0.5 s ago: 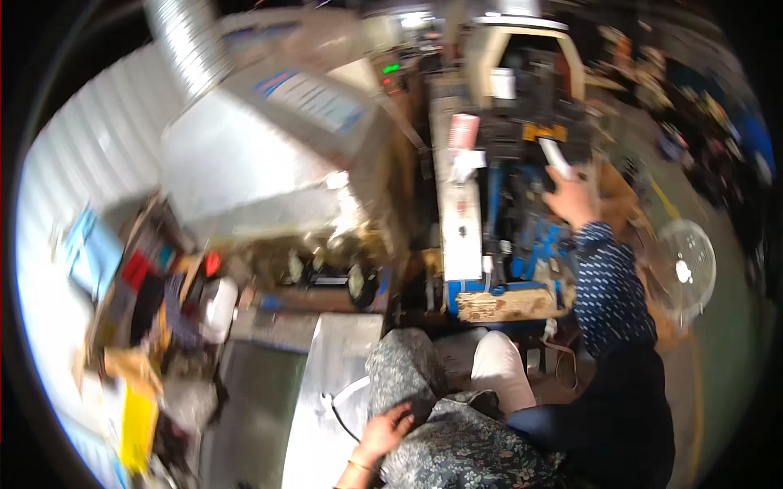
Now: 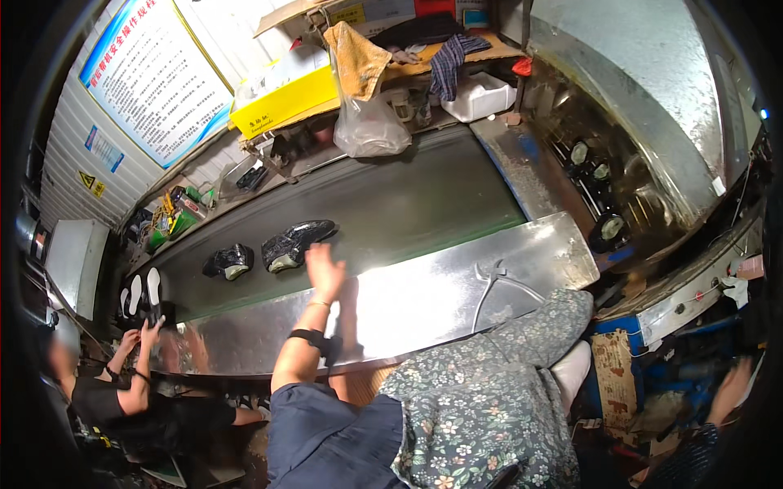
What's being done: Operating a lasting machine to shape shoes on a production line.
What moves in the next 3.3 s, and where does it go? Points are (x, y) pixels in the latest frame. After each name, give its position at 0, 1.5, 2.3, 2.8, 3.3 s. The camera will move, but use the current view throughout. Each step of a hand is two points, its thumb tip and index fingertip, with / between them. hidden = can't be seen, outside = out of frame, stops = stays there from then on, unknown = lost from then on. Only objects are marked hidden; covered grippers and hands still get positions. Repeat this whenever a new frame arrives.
black shoe on a last with white insole: (296, 244) (534, 376) (535, 373) (535, 374) (526, 346)
left hand: (340, 264)/(326, 248) (556, 306)/(557, 315) (554, 337)/(561, 317) (554, 335)/(558, 313) (526, 314)/(511, 317)

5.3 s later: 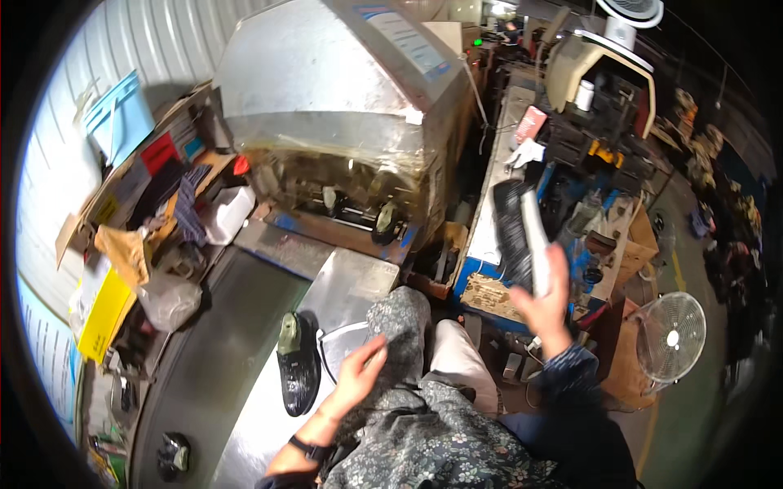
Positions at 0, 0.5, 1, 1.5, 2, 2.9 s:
black shoe on a last with white insole: (521, 235) (386, 407) (359, 255) (345, 227) stops
black shoe on a last with white insole: (297, 363) (297, 363) (302, 352) (375, 300) (611, 182) (606, 184)
left hand: (382, 355)/(379, 339) (408, 396)/(400, 369) (314, 349)/(288, 332) (353, 323)/(346, 300) (395, 394)/(400, 382) (403, 387)/(406, 380)
right hand: (515, 292)/(549, 250) (409, 426)/(392, 390) (360, 265)/(365, 249) (394, 336)/(397, 300) (603, 210)/(610, 187) (596, 214)/(606, 190)

